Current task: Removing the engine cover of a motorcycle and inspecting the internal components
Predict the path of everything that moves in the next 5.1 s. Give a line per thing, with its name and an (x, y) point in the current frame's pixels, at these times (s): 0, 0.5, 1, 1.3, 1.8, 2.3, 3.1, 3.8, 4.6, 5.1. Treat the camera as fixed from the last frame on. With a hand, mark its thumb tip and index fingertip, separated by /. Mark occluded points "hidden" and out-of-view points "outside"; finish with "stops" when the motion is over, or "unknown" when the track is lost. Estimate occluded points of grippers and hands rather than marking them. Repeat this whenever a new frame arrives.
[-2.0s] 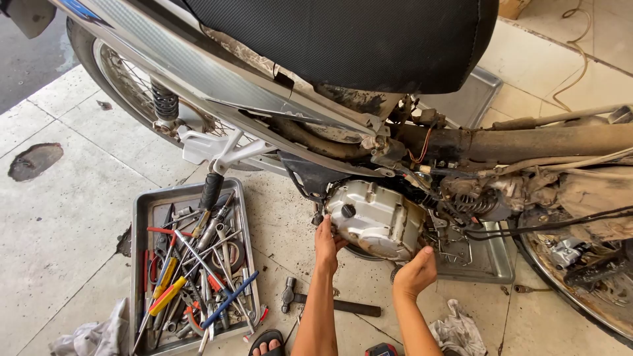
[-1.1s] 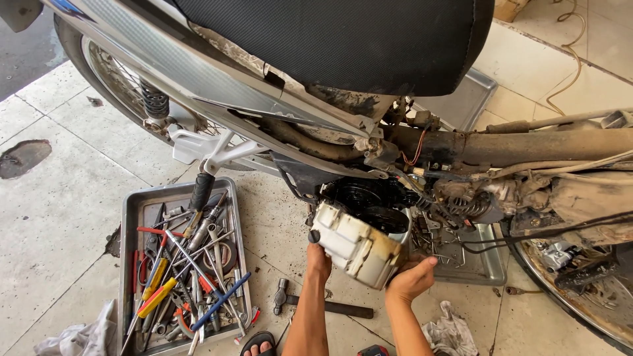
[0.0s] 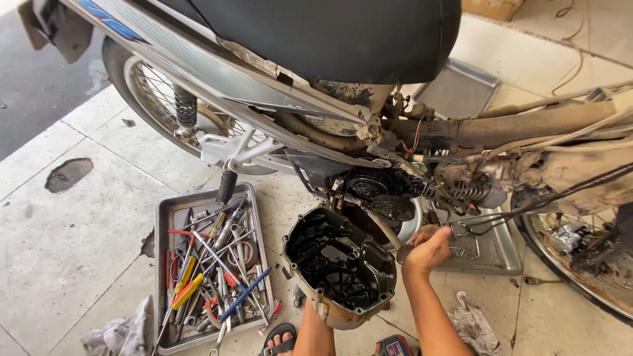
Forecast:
silver engine cover with oily black interior: (339, 267) (383, 281) (441, 338) (448, 349) (483, 347) (487, 348) (425, 316) (419, 325) stops
metal brake pedal lever: (380, 223) hidden hidden hidden (387, 255) stops
left hand: (276, 239)/(290, 238) (303, 247)/(314, 246) (362, 269)/(369, 270) (417, 270)/(420, 271) (430, 283)/(430, 286) (378, 305)/(377, 309) (347, 330)/(342, 322) (344, 316)/(339, 311) (381, 293)/(377, 293) (375, 289)/(371, 292)
right hand: (450, 226)/(420, 233) (445, 347)/(401, 329) outside outside outside outside (437, 350)/(429, 343) outside/(457, 353) outside outside

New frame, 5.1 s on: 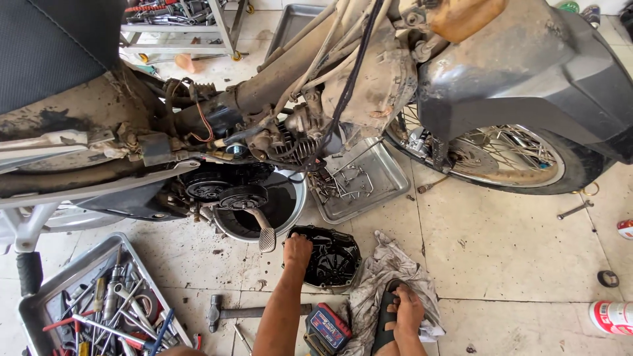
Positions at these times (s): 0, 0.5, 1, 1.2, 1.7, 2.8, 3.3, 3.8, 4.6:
left hand: (301, 247)/(300, 251) (305, 255)/(303, 243) (315, 244)/(310, 236) (342, 240)/(333, 225) (332, 267)/(331, 255) (234, 209)/(236, 209) (236, 205)/(238, 207) (238, 206)/(240, 205) (231, 201)/(233, 203)
right hand: (401, 289)/(400, 286) (401, 289)/(399, 289) (405, 282)/(402, 281) (400, 276)/(398, 275) (395, 297)/(391, 297) (327, 251)/(327, 238) (320, 269)/(317, 249) (316, 280)/(313, 263) (315, 287)/(309, 267)

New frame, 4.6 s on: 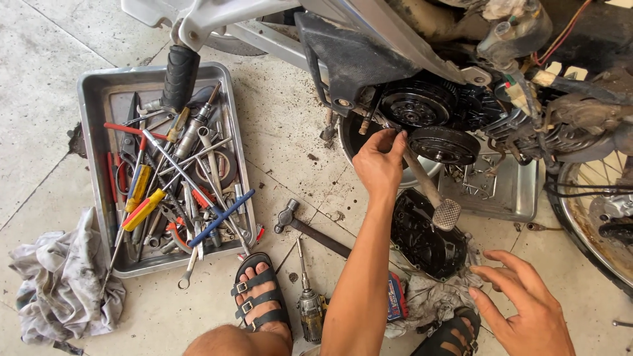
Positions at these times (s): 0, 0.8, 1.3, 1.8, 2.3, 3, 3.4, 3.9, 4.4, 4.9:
small dark metal clutch lever: hidden hidden hidden hidden (480, 257) (572, 269) (566, 270) (563, 269) (557, 247) (563, 245)
left hand: (402, 134)/(392, 133) (400, 132)/(390, 134) (398, 131)/(390, 134) (400, 133)/(391, 135) (403, 130)/(389, 125) (566, 266)/(591, 264) (568, 267)/(570, 270) (561, 269)/(564, 265) (548, 251)/(557, 242) (549, 253)/(560, 240)
right hand: (473, 298)/(474, 273) (417, 232)/(417, 227) (391, 215)/(403, 215) (402, 217)/(416, 214) (479, 270)/(493, 248) (545, 281)/(556, 263) (550, 283)/(556, 266) (554, 282)/(552, 267) (569, 268)/(577, 255) (576, 263)/(587, 251)

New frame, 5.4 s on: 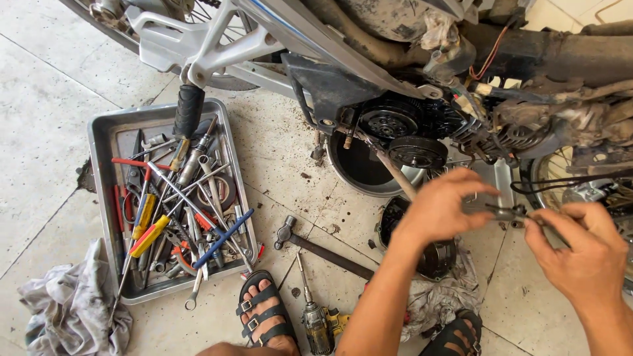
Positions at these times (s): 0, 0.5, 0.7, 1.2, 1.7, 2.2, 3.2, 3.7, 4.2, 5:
small dark metal clutch lever: (509, 214) (415, 146) (396, 136) (385, 142) (382, 140) (375, 139) (373, 140) (377, 140) (387, 140) (385, 141)
left hand: (487, 222)/(496, 194) (364, 160)/(352, 156) (366, 162)/(354, 158) (380, 158)/(368, 154) (381, 151)/(373, 149) (380, 148)/(373, 146) (378, 145)/(372, 146) (373, 143)/(368, 140) (381, 139)/(372, 139) (383, 152)/(374, 144)
right hand: (534, 222)/(543, 209) (428, 145)/(425, 144) (410, 137)/(405, 132) (400, 139)/(398, 135) (396, 138)/(395, 133) (391, 133)/(386, 135) (381, 136)/(388, 140) (384, 140)/(389, 138) (394, 142)/(397, 135) (393, 138)/(397, 135)

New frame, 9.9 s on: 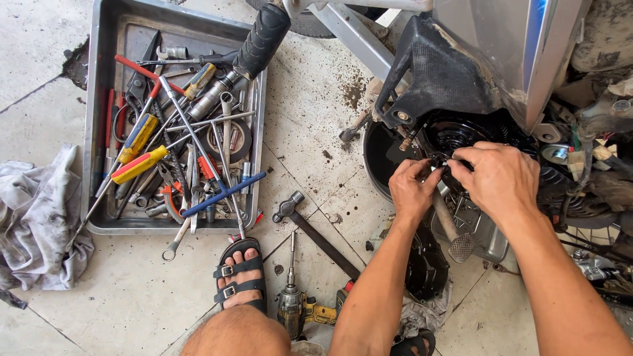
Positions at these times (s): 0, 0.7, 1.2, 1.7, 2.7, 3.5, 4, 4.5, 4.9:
small dark metal clutch lever: (445, 163) (538, 233) (480, 262) (470, 274) (436, 268) (431, 267) (448, 278) (464, 286) (465, 286)
left hand: (440, 171)/(430, 162) (417, 202)/(407, 190) (414, 229)/(407, 217) (406, 239)/(402, 224) (396, 239)/(391, 227) (401, 242)/(398, 229) (417, 263)/(416, 247) (447, 280)/(449, 264) (455, 284)/(454, 273)
right hand: (456, 163)/(460, 155) (539, 238)/(548, 226) (480, 271)/(487, 270) (474, 278)/(475, 284) (440, 270)/(438, 271) (433, 271)/(432, 271) (452, 280)/(454, 279) (467, 287)/(471, 289) (469, 288)/(472, 288)

